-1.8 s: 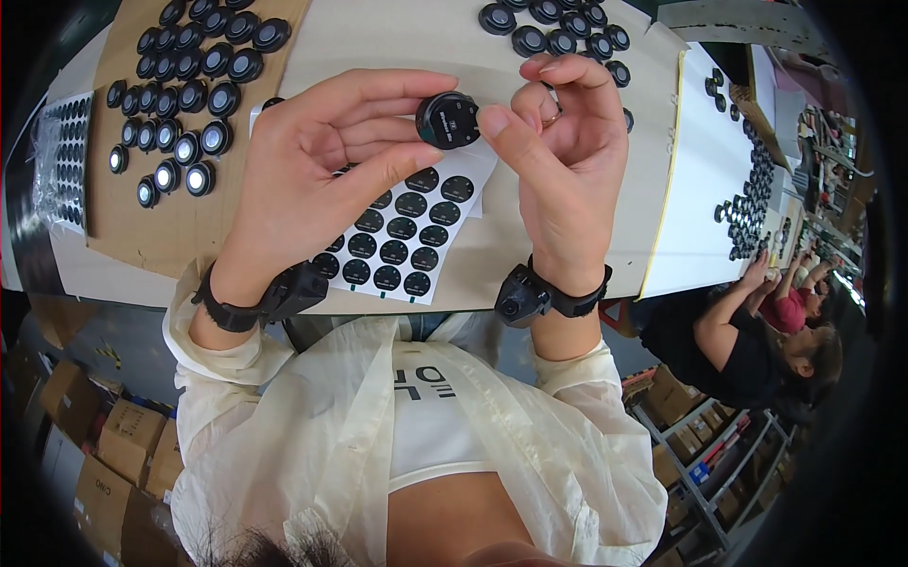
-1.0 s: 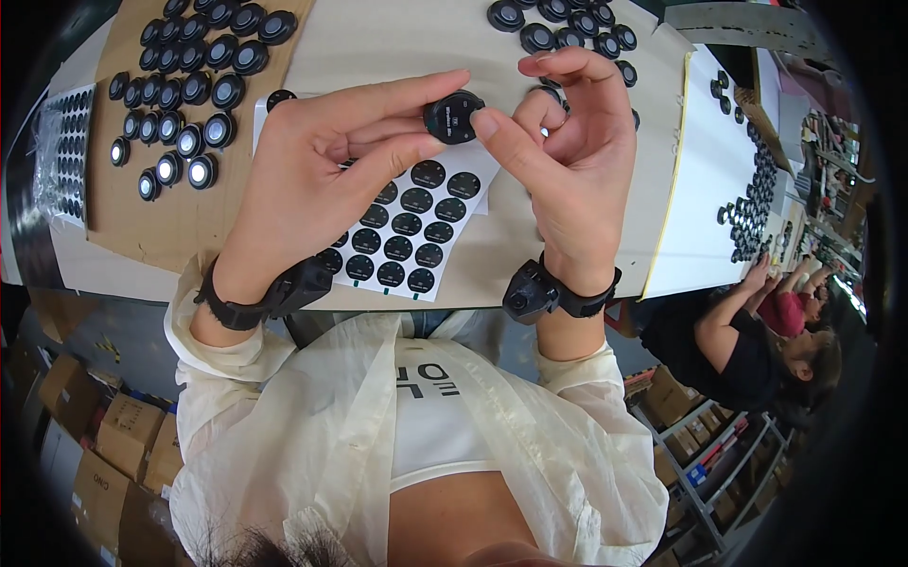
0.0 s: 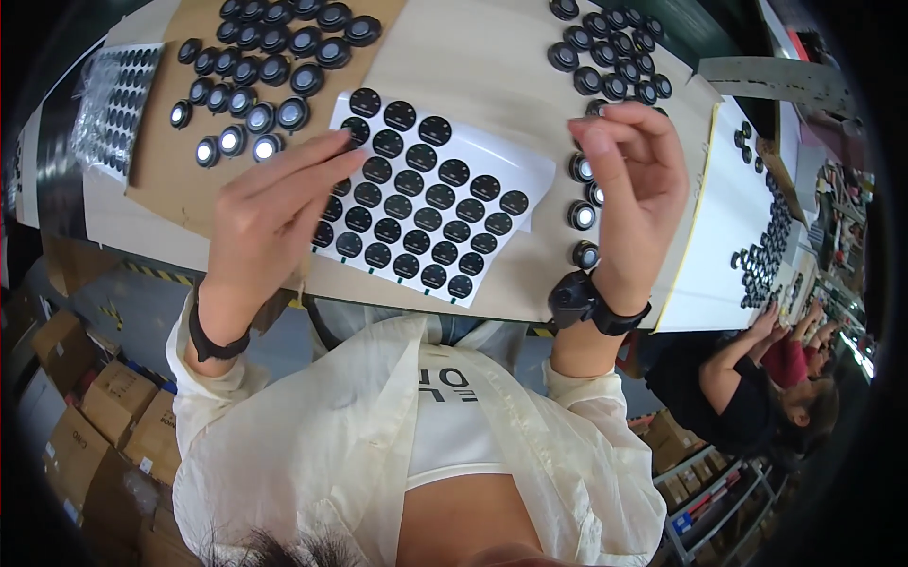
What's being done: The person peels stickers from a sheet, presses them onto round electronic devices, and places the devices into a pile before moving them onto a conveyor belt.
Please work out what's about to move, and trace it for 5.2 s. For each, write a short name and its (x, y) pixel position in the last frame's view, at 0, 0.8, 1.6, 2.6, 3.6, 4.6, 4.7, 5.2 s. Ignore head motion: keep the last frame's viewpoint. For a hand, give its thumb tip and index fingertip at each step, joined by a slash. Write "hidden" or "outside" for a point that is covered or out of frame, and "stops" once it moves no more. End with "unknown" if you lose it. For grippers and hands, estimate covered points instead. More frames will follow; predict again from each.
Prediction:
white sheet of round black stickers: (423, 198) (413, 202) (427, 207) (497, 224) stops
round black device: (585, 255) (585, 255) (585, 255) (585, 255) (585, 255) (585, 255) (585, 255) (625, 247)
round black sticker: hidden hidden hidden (549, 110) (544, 138) (695, 132) (714, 150) (743, 185)
round black sticker: hidden hidden hidden (548, 82) (572, 90) (708, 122) (726, 137) (754, 164)
round black sticker: hidden hidden (513, 83) (591, 90) hidden hidden (692, 147) (719, 162)
left hand: (334, 184)/(360, 154) (369, 127)/(397, 51) (411, 139)/(417, 28) (502, 122)/(509, 102) (511, 159)/(507, 146) (551, 205)/(561, 188) (569, 249)/(586, 236) (609, 250)/(627, 240)
right hand: (580, 142)/(602, 107) (456, 123)/(445, 54) (470, 147)/(544, 28) (576, 135)/(645, 70) (556, 149)/(602, 94) (697, 156)/(726, 140) (723, 177)/(749, 164) (746, 200)/(774, 196)

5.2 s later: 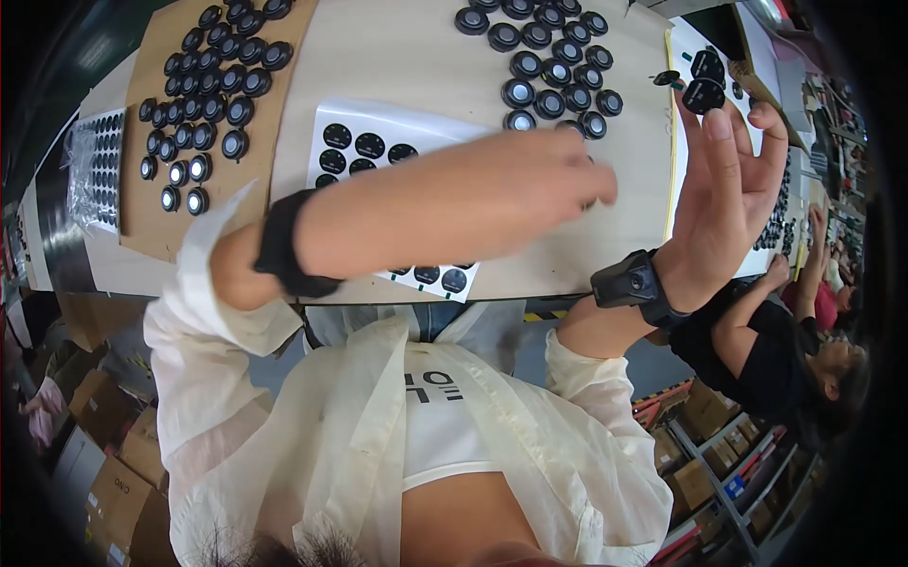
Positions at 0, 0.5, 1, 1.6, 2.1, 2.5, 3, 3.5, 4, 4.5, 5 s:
round black device: (587, 203) (434, 76) (441, 81) (439, 82) (438, 80) (431, 73) (270, 129) hidden hidden hidden hidden
round black device: hidden hidden hidden hidden hidden hidden hidden hidden (465, 41) (432, 88) (447, 89)
round black sticker: (702, 96) (464, 86) (450, 85) (447, 83) (443, 82) (434, 73) hidden hidden hidden hidden hidden
round black sticker: (708, 68) (474, 42) (464, 48) (467, 52) (462, 57) (465, 62) (515, 33) (595, 41) (531, 61) (470, 87) (458, 89)
round black sticker: (667, 78) hidden hidden hidden hidden hidden hidden hidden hidden (480, 54) (477, 53)
left hand: (564, 208)/(585, 194) (438, 118)/(430, 45) (433, 119)/(422, 52) (429, 119)/(416, 58) (422, 115)/(416, 65) (413, 101)/(408, 70) (267, 153)/(269, 135) (379, 63)/(400, 34) (457, 43)/(476, 32) (430, 122)/(451, 52) (429, 123)/(445, 51)
right hand: (710, 112)/(745, 101) (492, 92)/(545, 62) (485, 93)/(532, 68) (479, 92)/(527, 69) (463, 97)/(520, 77) (447, 101)/(511, 73) (531, 74)/(575, 36) (612, 56)/(652, 41) (561, 71)/(599, 42) (491, 95)/(548, 49) (482, 100)/(539, 48)

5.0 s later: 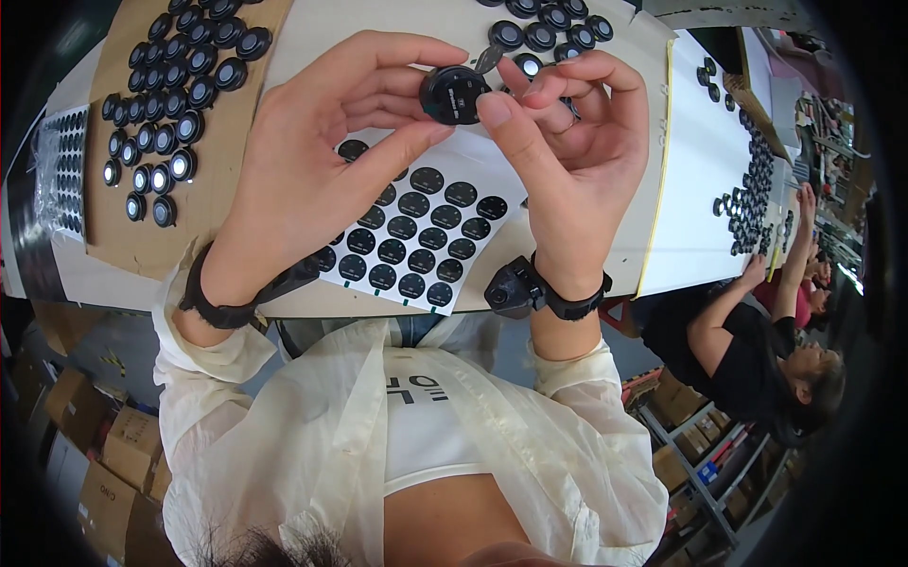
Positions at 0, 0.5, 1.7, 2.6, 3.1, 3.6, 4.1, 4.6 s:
round black device: (450, 95) (452, 93) (440, 95) (462, 97) (456, 100) (451, 97) (451, 104) (377, 113)
round black sticker: (463, 96) (466, 95) (445, 95) (463, 98) (458, 100) (452, 97) (452, 103) (380, 111)
left hand: (426, 131)/(452, 52) (423, 131)/(449, 54) (436, 123)/(443, 68) (447, 139)/(462, 59) (435, 142)/(453, 54) (443, 139)/(460, 57) (436, 148)/(450, 70) (364, 131)/(382, 68)
right hand: (489, 112)/(557, 60) (492, 104)/(557, 57) (464, 107)/(514, 84) (495, 93)/(499, 60) (478, 107)/(493, 69) (468, 108)/(495, 94) (478, 95)/(492, 102) (458, 110)/(474, 83)

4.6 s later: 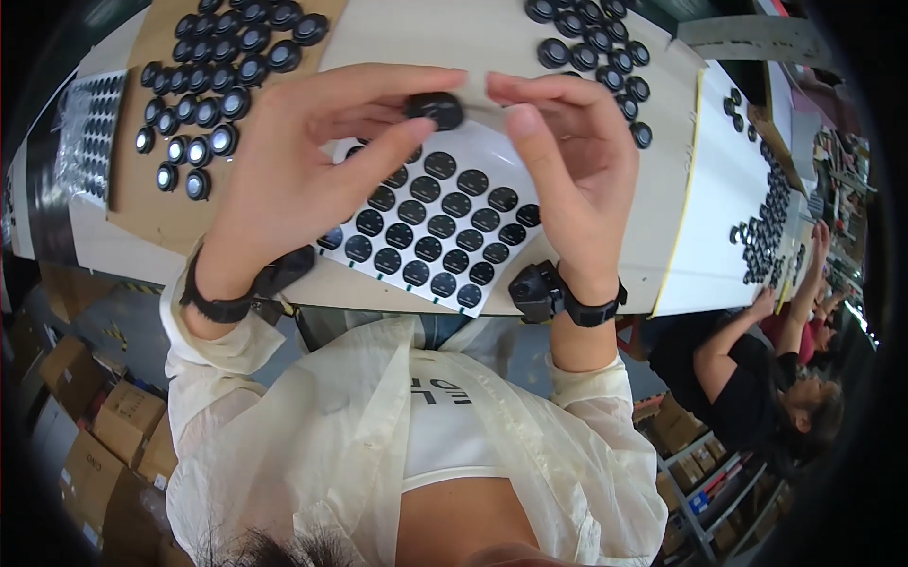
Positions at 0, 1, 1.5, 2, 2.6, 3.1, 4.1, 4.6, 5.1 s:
white sheet of round black stickers: (433, 215) (433, 215) (433, 215) (433, 215) (433, 215) (433, 215) (401, 215) (427, 214) (427, 214)
round black device: hidden outside (488, 92) (501, 122) (502, 122) (497, 115) hidden hidden hidden
pile of round black devices: (217, 75) (217, 75) (217, 75) (217, 75) (217, 75) (217, 75) (190, 48) (187, 106) (183, 106)
round black sticker: hidden (627, 82) (555, 131) (515, 126) (507, 124) (501, 114) hidden hidden hidden
left hand: (419, 127)/(442, 68) outside (474, 82)/(501, 62) (491, 158)/(492, 84) (481, 157)/(489, 87) (488, 147)/(493, 98) (315, 67)/(341, 9) (236, 45)/outside outside
right hand: (513, 117)/(528, 94) (644, 98)/(681, 84) (590, 145)/(647, 89) (547, 139)/(609, 88) (535, 131)/(596, 90) (525, 129)/(581, 92) (439, 227)/(443, 127) (401, 324)/(365, 224) (270, 323)/(240, 236)

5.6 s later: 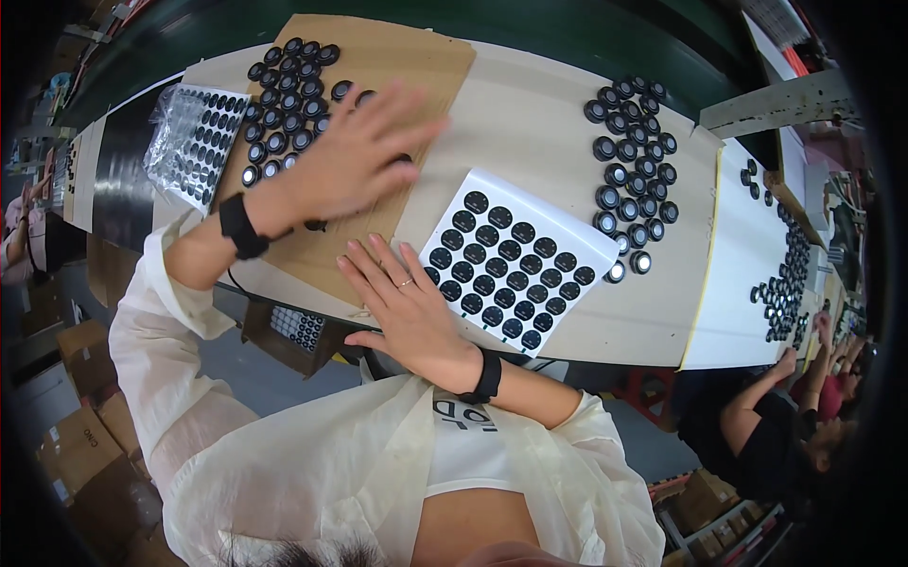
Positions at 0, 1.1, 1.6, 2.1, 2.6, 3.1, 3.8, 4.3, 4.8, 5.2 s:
white sheet of round black stickers: (509, 264) (509, 264) (508, 263) (533, 264) (529, 250) (522, 249) (539, 251) (522, 246) stops
round black device: hidden (592, 108) (542, 100) (478, 96) stops
round black sticker: hidden hidden hidden hidden hidden hidden (612, 175) (616, 172) (574, 142) (566, 158)
left hand: (402, 152)/(435, 110) (587, 113)/(613, 102) (500, 127)/(522, 116) (546, 240)/(590, 211) (523, 218)/(581, 175) (528, 216)/(584, 180) (553, 229)/(594, 187) (540, 220)/(570, 177) (513, 213)/(552, 167) (518, 215)/(565, 167)
right hand: (351, 345)/(347, 259) (590, 270)/(599, 221) (565, 278)/(567, 204) (576, 259)/(592, 171) (588, 253)/(612, 172) (599, 253)/(631, 158) (607, 231)/(671, 140) (580, 220)/(613, 161) (562, 202)/(574, 189) (562, 212)/(572, 202)

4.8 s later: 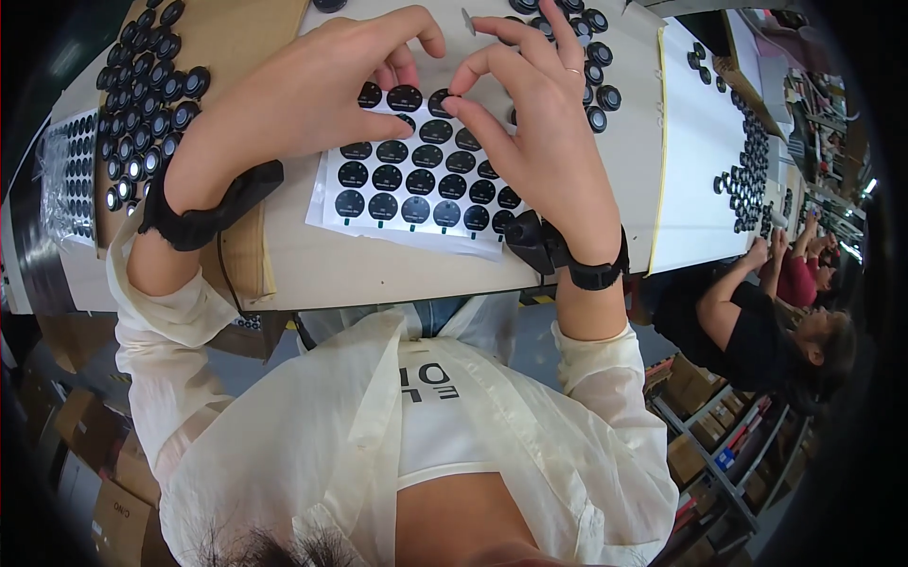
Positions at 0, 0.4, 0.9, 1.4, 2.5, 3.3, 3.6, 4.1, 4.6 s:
round black device: (329, 3) (329, 3) outside (393, 64) (426, 78) (425, 82) (426, 80) (431, 78) (399, 78)
round black sticker: (443, 103) (440, 115) (499, 71) (487, 66) (452, 84) (433, 83) (433, 81) (436, 80) (402, 78)
round black sticker: (468, 21) (459, 43) outside (471, 13) (451, 33) (435, 40) (431, 41) (441, 38) (468, 23)
round black sticker: hidden hidden hidden hidden (476, 57) (458, 25) (454, 27) (468, 22) (486, 16)
left hand: (405, 131)/(445, 60) (411, 132)/(462, 56) (328, 1)/outside (398, 90)/(405, 39) (424, 119)/(421, 45) (420, 115)/(418, 45) (426, 115)/(421, 46) (424, 113)/(422, 49) (369, 84)/(379, 49)
right hand: (465, 103)/(478, 82) (467, 115)/(479, 99) (527, 74)/(546, 69) (515, 61)/(495, 64) (469, 91)/(472, 84) (453, 90)/(455, 89) (452, 86)/(449, 89) (449, 87)/(455, 87) (459, 82)/(504, 45)

